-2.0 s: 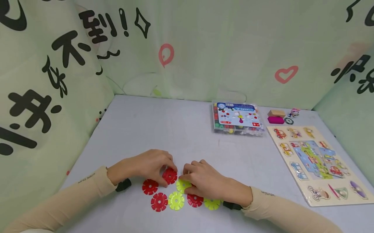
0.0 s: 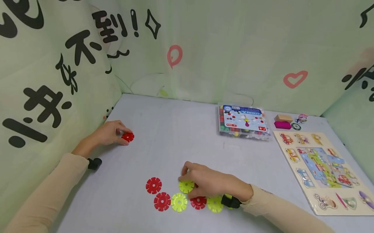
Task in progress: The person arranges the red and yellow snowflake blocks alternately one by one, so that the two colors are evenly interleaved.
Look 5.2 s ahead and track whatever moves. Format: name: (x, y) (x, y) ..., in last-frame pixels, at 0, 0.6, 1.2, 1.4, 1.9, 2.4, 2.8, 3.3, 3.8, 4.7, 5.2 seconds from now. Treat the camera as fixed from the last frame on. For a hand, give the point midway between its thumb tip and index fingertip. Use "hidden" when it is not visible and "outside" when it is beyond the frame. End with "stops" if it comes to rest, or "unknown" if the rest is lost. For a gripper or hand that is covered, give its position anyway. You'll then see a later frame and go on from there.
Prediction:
yellow snowflake block: (186, 185) (182, 171) (145, 136) (141, 136) (139, 138) (140, 138) (142, 136) stops
red snowflake block: (154, 186) (154, 186) (154, 186) (154, 186) (154, 186) (154, 186) (154, 186) (154, 186) (154, 187) (153, 190) (156, 167)
left hand: (136, 138) (136, 138) (136, 138) (136, 137) (137, 138) (137, 138) (145, 138) stops
right hand: (187, 187) (184, 174) (150, 138) (145, 138) (146, 139) (148, 138) (161, 167) (157, 184) (157, 188) (156, 193) (159, 168)

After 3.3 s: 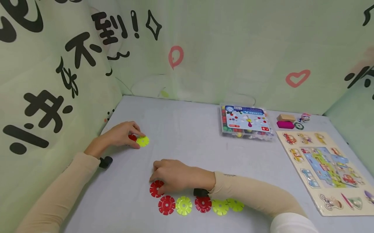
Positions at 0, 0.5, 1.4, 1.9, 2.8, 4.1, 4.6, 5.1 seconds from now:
red snowflake block: (157, 189) (158, 190) (157, 193) (159, 170) (156, 142) stops
yellow snowflake block: (183, 205) (183, 205) (183, 205) (183, 205) (183, 205) (185, 206) (182, 208) (185, 214)
left hand: (149, 141) (149, 141) (149, 141) (149, 141) (149, 141) (165, 143) stops
right hand: (160, 187) (161, 191) (160, 196) (162, 171) (160, 142) (188, 205) (185, 209) (187, 216)

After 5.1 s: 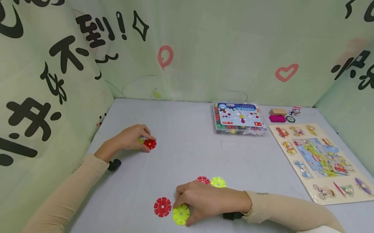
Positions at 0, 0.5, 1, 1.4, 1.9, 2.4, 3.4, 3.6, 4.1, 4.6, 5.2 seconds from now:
yellow snowflake block: (181, 214) (179, 159) (163, 144) (163, 145) (163, 146) (166, 145) stops
red snowflake block: (162, 207) (162, 207) (162, 207) (162, 207) (162, 207) (162, 208) (172, 217) (175, 220) (180, 168) (178, 146) (177, 147)
left hand: (159, 145) (158, 145) (159, 145) (159, 145) (159, 145) (170, 146) stops
right hand: (183, 216) (182, 161) (168, 145) (167, 146) (169, 150) (165, 211) (176, 218) (178, 224) (181, 171) (179, 148) (179, 147)

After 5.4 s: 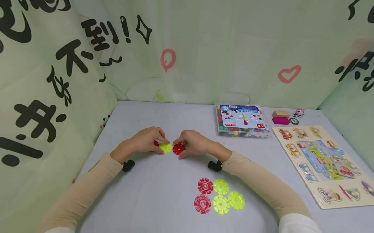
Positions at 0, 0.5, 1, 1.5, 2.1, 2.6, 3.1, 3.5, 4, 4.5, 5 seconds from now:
yellow snowflake block: (221, 187) (221, 187) (221, 187) (221, 187) (224, 187) (223, 186) (218, 175) (195, 149) stops
left hand: (172, 148) (179, 149) (186, 149) (186, 150) (186, 150) (186, 150) (186, 150) (186, 150) (186, 150) (186, 150) (196, 151)
right hand: (181, 150) (204, 179) (208, 186) (219, 188) (225, 187) (224, 188) (219, 177) (197, 150) (195, 151) (196, 153) (208, 188)

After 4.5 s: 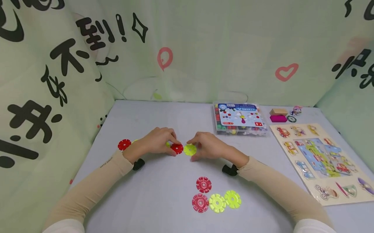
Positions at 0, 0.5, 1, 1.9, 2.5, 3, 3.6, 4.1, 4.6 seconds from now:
red snowflake block: (203, 184) (204, 185) (206, 185) (211, 172) (204, 150) stops
left hand: (184, 149) (194, 150) (197, 151) (197, 151) (197, 151) (197, 151) (198, 150) (208, 151) (210, 152)
right hand: (194, 152) (206, 187) (207, 187) (211, 175) (205, 152) (205, 152) (210, 168) (209, 200) (209, 202)

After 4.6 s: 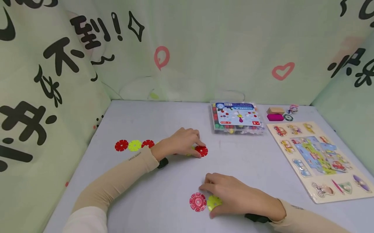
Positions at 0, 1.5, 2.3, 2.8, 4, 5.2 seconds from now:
yellow snowflake block: (214, 203) (218, 165) (214, 152) stops
red snowflake block: (198, 202) (198, 202) (198, 202) (198, 202) (199, 203) (232, 159)
left hand: (208, 152) (208, 152) (208, 152) (208, 152) (221, 154) (221, 154)
right hand: (208, 202) (219, 168) (216, 153) (217, 155) (202, 204) (231, 161)

